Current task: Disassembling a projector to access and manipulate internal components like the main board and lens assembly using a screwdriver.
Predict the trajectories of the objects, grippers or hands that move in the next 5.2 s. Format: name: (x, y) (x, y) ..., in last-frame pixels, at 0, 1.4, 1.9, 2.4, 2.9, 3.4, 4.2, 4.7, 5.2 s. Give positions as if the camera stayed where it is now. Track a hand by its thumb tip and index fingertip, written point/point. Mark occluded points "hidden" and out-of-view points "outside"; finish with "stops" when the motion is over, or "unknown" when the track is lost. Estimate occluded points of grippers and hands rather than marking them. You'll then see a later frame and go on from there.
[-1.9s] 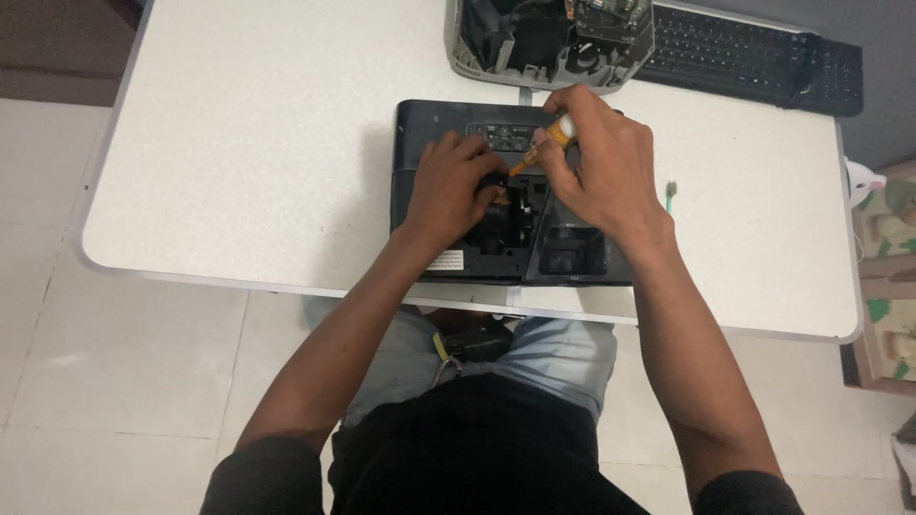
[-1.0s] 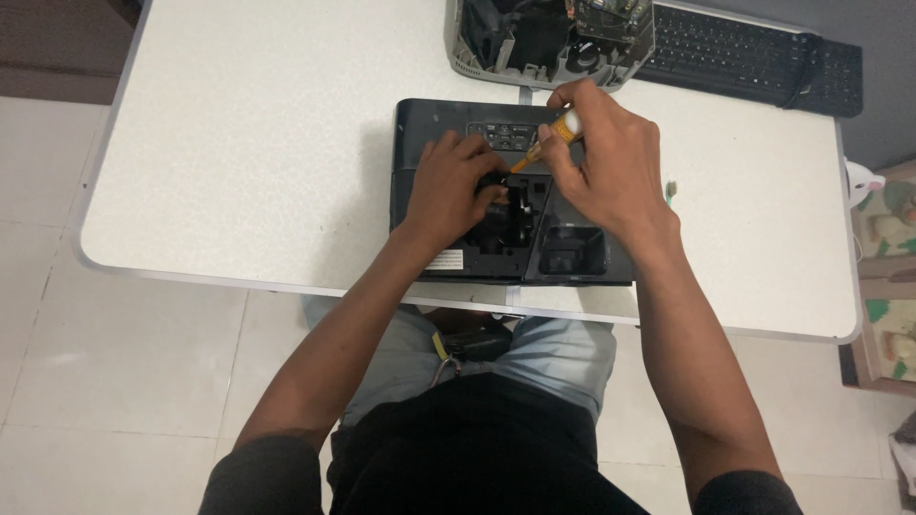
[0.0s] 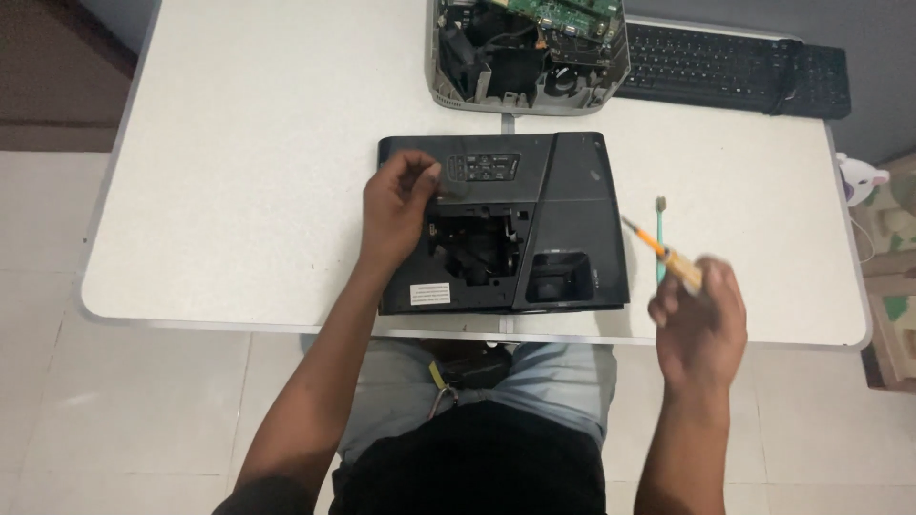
orange-handled screwdriver: (666, 255) (605, 374) (615, 374) (699, 283) (658, 258) (691, 257) (847, 354) (828, 374) (793, 357)
black projector top cover: (502, 222) (502, 222) (502, 222) (502, 222) (501, 219) (508, 205) (723, 211) (772, 257) (754, 242)
left hand: (432, 169)/(436, 165) (522, 108)/(538, 112) (567, 106)/(562, 110) (359, 199)/(365, 198) (388, 246)/(390, 247) (377, 241)/(382, 245) (439, 194)/(440, 197) (489, 308)/(484, 308) (506, 308)/(496, 308)
right hand: (717, 271)/(701, 266) (634, 378)/(624, 380) (642, 380)/(625, 375) (661, 282)/(656, 295) (629, 262)/(629, 253) (660, 266)/(653, 249) (817, 345)/(796, 330) (799, 336)/(799, 329) (775, 320)/(762, 335)

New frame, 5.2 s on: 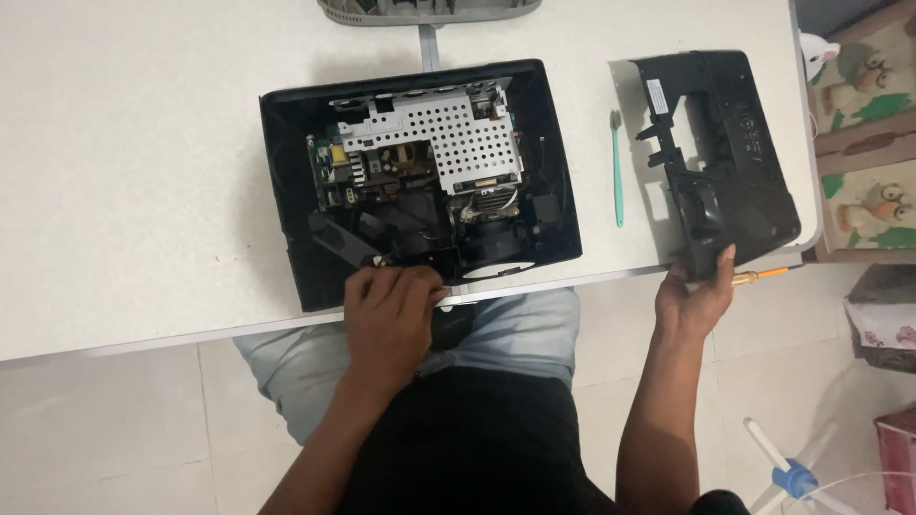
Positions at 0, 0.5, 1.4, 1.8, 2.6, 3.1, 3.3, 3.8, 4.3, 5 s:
orange-handled screwdriver: (753, 276) (742, 262) (520, 304) (422, 333) (394, 363) (398, 367) (395, 364) (388, 353) (383, 356) (380, 359)
left hand: (448, 280)/(437, 281) (423, 280)/(425, 291) (485, 366)/(488, 365) (423, 315)/(435, 318) (407, 348)/(416, 368) (416, 351)/(421, 381) (411, 347)/(419, 375) (410, 343)/(415, 367) (414, 341)/(417, 341) (428, 349)/(423, 344)
right hand: (737, 240)/(722, 256) (736, 250)/(704, 283) (538, 335)/(544, 329) (452, 367)/(452, 342) (513, 175)/(525, 183) (503, 178)/(531, 180) (514, 177)/(520, 179) (510, 187)/(506, 182) (532, 183)/(526, 192) (537, 144)/(539, 155)

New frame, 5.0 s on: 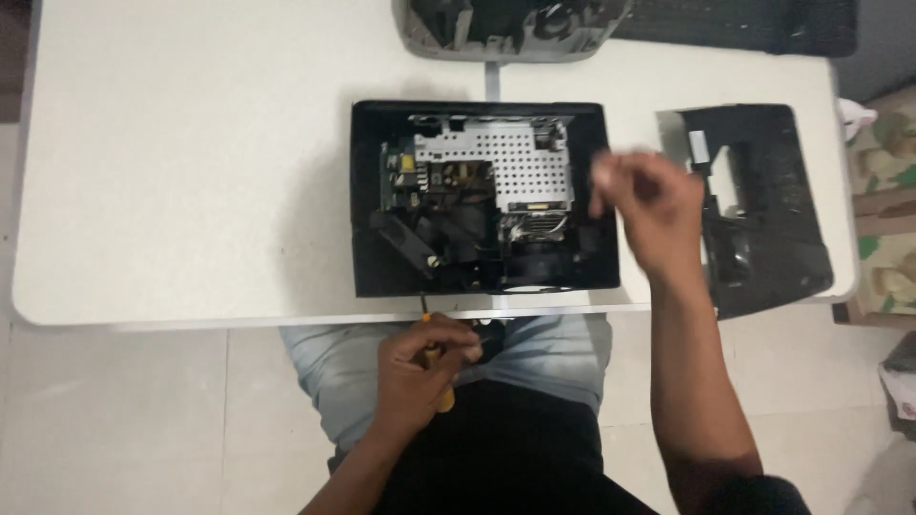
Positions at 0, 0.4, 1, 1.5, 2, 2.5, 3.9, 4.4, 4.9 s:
orange-handled screwdriver: (434, 352) (413, 352) (391, 340) (390, 340) (399, 339) (410, 339) outside stops
left hand: (478, 348)/(475, 342) (459, 352)/(463, 349) (437, 344)/(442, 334) (434, 342)/(442, 333) (440, 340)/(453, 331) (454, 345)/(462, 336) (490, 4)/outside (487, 5)/outside (491, 6)/outside
right hand: (596, 168)/(596, 179) outside outside outside outside outside (622, 9)/(622, 5) outside outside

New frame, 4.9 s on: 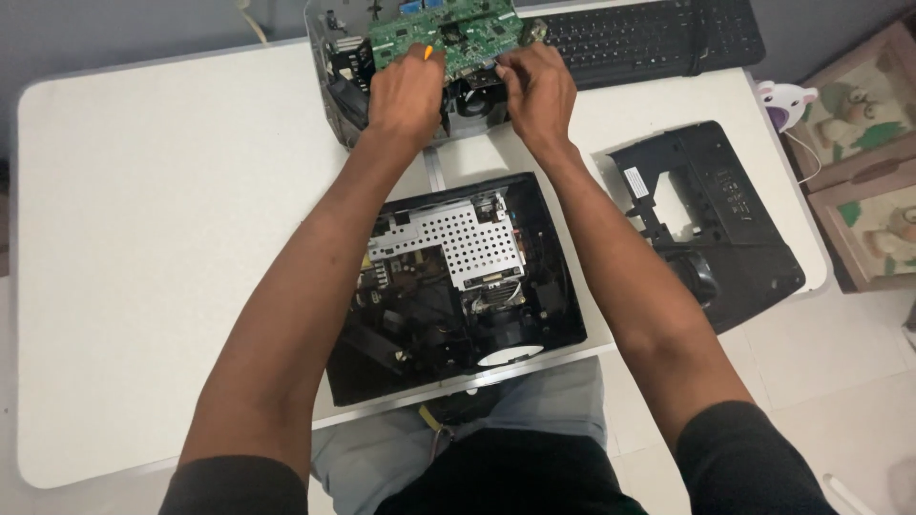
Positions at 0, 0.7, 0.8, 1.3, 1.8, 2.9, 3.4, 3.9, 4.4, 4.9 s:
left hand: (412, 103)/(432, 63) (411, 98)/(439, 58) (412, 98)/(440, 54) (427, 95)/(439, 76) stops
right hand: (500, 66)/(501, 66) (508, 64)/(497, 54) (505, 62)/(497, 55) (510, 53)/(513, 45) (509, 51)/(523, 39) (506, 48)/(516, 41) stops

